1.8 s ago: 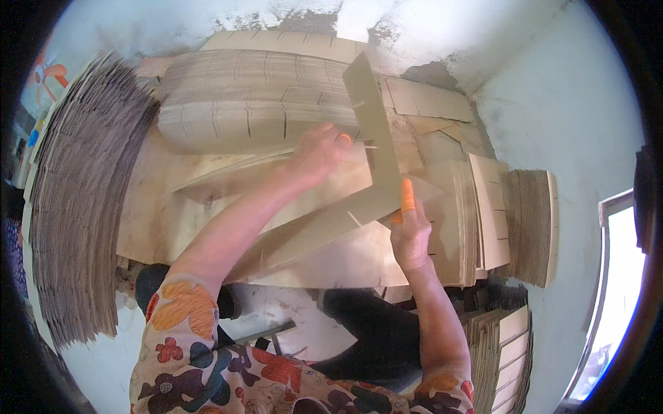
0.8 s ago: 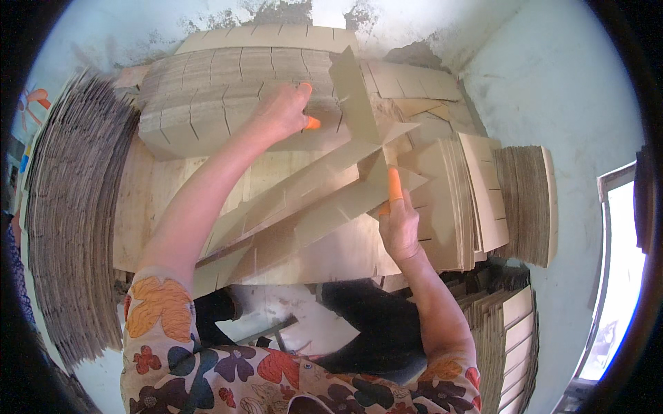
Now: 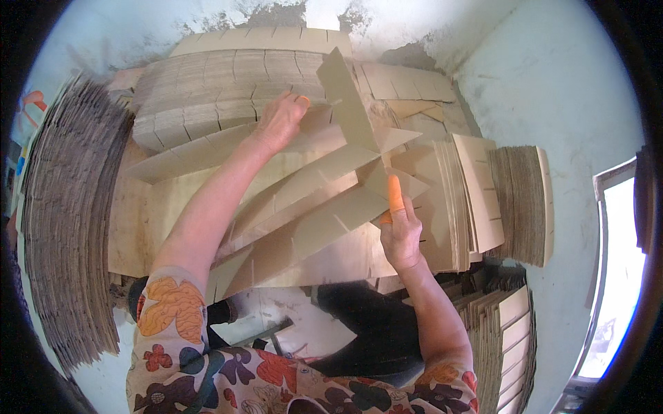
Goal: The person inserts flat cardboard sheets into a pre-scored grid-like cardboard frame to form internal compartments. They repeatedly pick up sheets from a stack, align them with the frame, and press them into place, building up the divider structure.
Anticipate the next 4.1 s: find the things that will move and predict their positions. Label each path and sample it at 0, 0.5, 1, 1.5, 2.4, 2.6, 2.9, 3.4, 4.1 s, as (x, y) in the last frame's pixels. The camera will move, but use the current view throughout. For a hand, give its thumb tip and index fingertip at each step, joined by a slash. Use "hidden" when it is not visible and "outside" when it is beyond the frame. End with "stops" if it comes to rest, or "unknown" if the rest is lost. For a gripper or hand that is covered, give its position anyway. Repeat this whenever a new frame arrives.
cardboard divider grid frame: (331, 199) (327, 200) (324, 206) (305, 220) (292, 235) (286, 233) (289, 231) (275, 229) (259, 240)
long slotted cardboard strip: (295, 188) (300, 190) (307, 197) (284, 226) (277, 235) (272, 233) (274, 231) (259, 234) (244, 241)
long slotted cardboard strip: (233, 145) (238, 150) (245, 166) (231, 203) (251, 209) (247, 209) (249, 207) (235, 210) (222, 213)
short slotted cardboard sheet: hidden hidden hidden hidden hidden hidden hidden (428, 187) (400, 204)
left hand: (293, 113)/(298, 111) (304, 116)/(309, 114) (308, 130)/(315, 126) (304, 173)/(304, 167) (245, 281)/(240, 263) (248, 284)/(243, 266) (247, 283)/(244, 267) (243, 276)/(243, 267) (244, 274)/(243, 269)
right hand: (392, 216)/(394, 178) (386, 219)/(391, 183) (392, 230)/(397, 193) (387, 248)/(380, 221) (431, 227)/(447, 215) (426, 234)/(440, 219) (421, 236)/(439, 218) (444, 220)/(453, 211) (427, 222)/(434, 226)

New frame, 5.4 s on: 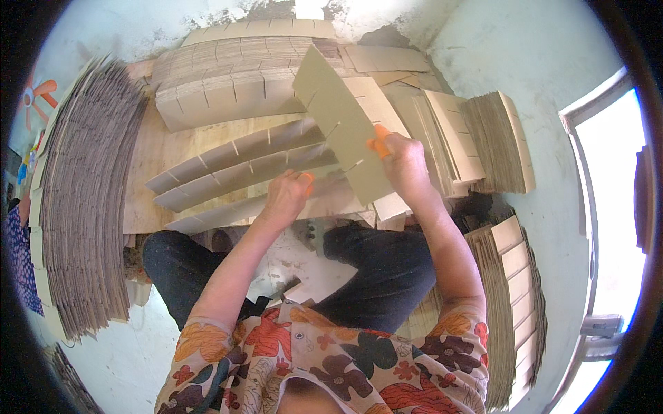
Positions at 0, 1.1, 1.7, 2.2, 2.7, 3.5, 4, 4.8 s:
short slotted cardboard sheet: (344, 124) (325, 146) (321, 143) (318, 142) (322, 145) (330, 159) hidden hidden
short slotted cardboard sheet: (378, 114) (378, 114) (378, 114) (378, 114) (378, 114) (378, 127) (307, 132) (285, 152)
left hand: (310, 188)/(310, 178) (268, 126)/(273, 123) (275, 115)/(275, 115) (291, 152)/(291, 152) (322, 181)/(325, 173) (289, 194)/(283, 174) (284, 199)/(282, 190) (283, 192)/(284, 187)
right hand: (375, 144)/(376, 132) (348, 159)/(344, 146) (338, 146)/(346, 144) (334, 149)/(337, 148) (347, 170)/(342, 146) (407, 143)/(418, 134) (352, 156)/(351, 122) (319, 169)/(311, 147)

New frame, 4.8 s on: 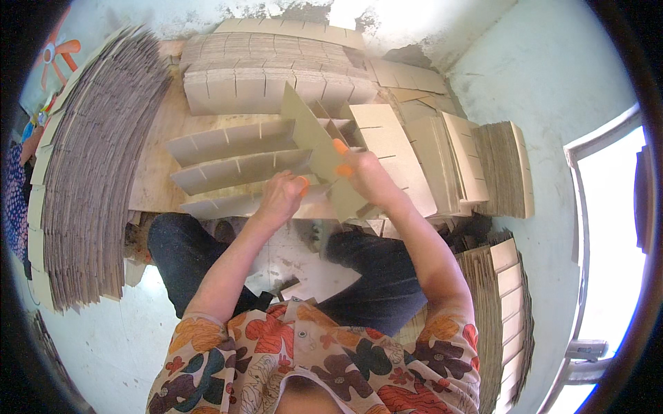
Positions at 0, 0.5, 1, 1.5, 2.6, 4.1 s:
cardboard divider grid frame: (271, 166) (275, 163) (289, 164) (289, 166) (257, 170) (278, 168)
short slotted cardboard sheet: hidden (338, 142) (352, 156) (352, 157) hidden hidden
short slotted cardboard sheet: (321, 150) (316, 168) (316, 168) (316, 169) hidden (318, 167)
short slotted cardboard sheet: (394, 155) (394, 155) (386, 159) (402, 162) (288, 147) (276, 160)
left hand: (301, 190)/(303, 185) (301, 189)/(302, 188) (303, 196)/(302, 179) (288, 201)/(286, 184) (268, 198)/(268, 199) (293, 211)/(301, 178)
right hand: (341, 172)/(336, 150) (333, 180)/(329, 168) (394, 150)/(404, 140) (417, 166)/(422, 174) (304, 147)/(305, 126) (387, 143)/(403, 128)

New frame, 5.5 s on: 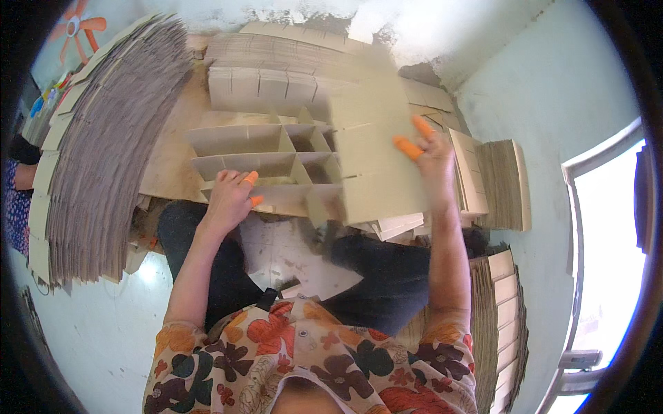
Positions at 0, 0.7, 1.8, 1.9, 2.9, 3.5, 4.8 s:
cardboard divider grid frame: (285, 166) (259, 168) (278, 167) (278, 166) (282, 168) (282, 169) (267, 171)
short slotted cardboard sheet: (375, 145) (268, 144) (253, 161) (254, 163) (268, 173) (267, 174) hidden
short slotted cardboard sheet: hidden (379, 165) (379, 165) (379, 165) (390, 166) (414, 128) (227, 153)
left hand: (256, 197)/(257, 175) (254, 194)/(254, 191) (260, 194)/(263, 191) (260, 194)/(261, 192) (256, 196)/(255, 183) (237, 196)/(231, 172) (230, 193)/(229, 189)
right hand: (406, 134)/(409, 123) (289, 141)/(295, 115) (272, 168)/(274, 162) (271, 172)/(274, 166) (403, 177)/(413, 178) (430, 136)/(434, 127) (240, 150)/(242, 141)

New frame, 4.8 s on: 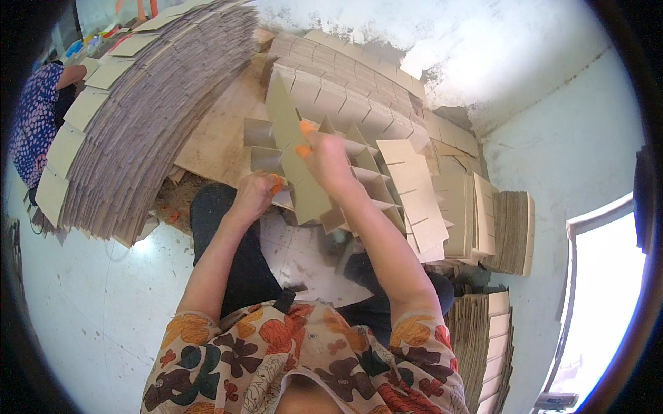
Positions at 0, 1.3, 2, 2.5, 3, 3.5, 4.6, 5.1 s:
cardboard divider grid frame: (316, 176) (330, 168) (328, 174) (336, 177) (364, 72) (151, 6) hidden hidden
short slotted cardboard sheet: (295, 150) (280, 152) hidden hidden hidden hidden hidden hidden
short slotted cardboard sheet: (414, 195) (414, 195) (426, 185) (458, 202) (461, 214) (473, 191) (400, 139) (449, 127)
long slotted cardboard strip: hidden hidden hidden hidden hidden hidden (335, 100) (351, 114)
left hand: (275, 188)/(276, 184) (291, 198)/(305, 164) (302, 167)/(315, 151) (298, 164)/(302, 160) (228, 101)/(238, 79) (102, 57)/(102, 43) (350, 140)/(344, 137) (389, 132)/(392, 121)
right hand: (302, 150)/(306, 143) (319, 178)/(335, 164) (397, 189)/(422, 167) (462, 203)/(468, 207) (473, 213)/(476, 213) (479, 204)/(476, 207) (387, 185)/(404, 165) (436, 167)/(456, 155)

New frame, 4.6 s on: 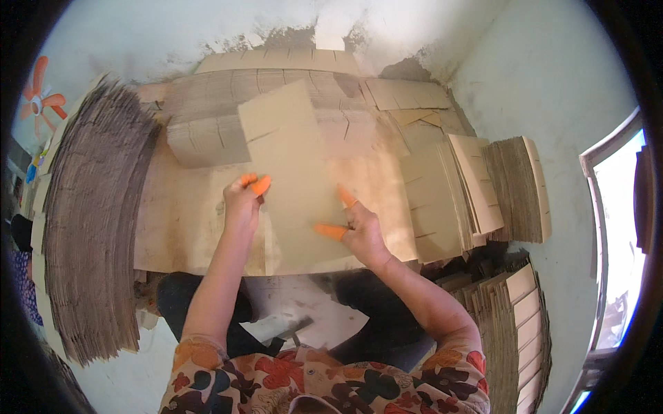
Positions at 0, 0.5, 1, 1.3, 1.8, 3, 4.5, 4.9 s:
short slotted cardboard sheet: (295, 176) (381, 112) (374, 107) (366, 110) (362, 114) (363, 119) (363, 121) (364, 128)
long slotted cardboard strip: (228, 143) (266, 138) (276, 151) (281, 156) (286, 166) (331, 189) (332, 198) (327, 207)
long slotted cardboard strip: hidden hidden (267, 132) (267, 132) (267, 132) (263, 138) (276, 151) (315, 159)
left hand: (266, 179)/(260, 177) (322, 134)/(318, 120) (319, 139)/(319, 137) (330, 154)/(330, 151) (331, 164)/(337, 157) (316, 127)/(319, 118) (331, 134)/(330, 129) (337, 134)/(325, 124)
right hand: (324, 220)/(338, 184) (390, 158)/(410, 133) (381, 153)/(402, 125) (379, 162)/(392, 132) (378, 169)/(389, 137) (379, 181)/(389, 148) (383, 188)/(387, 153) (387, 197)/(390, 169)

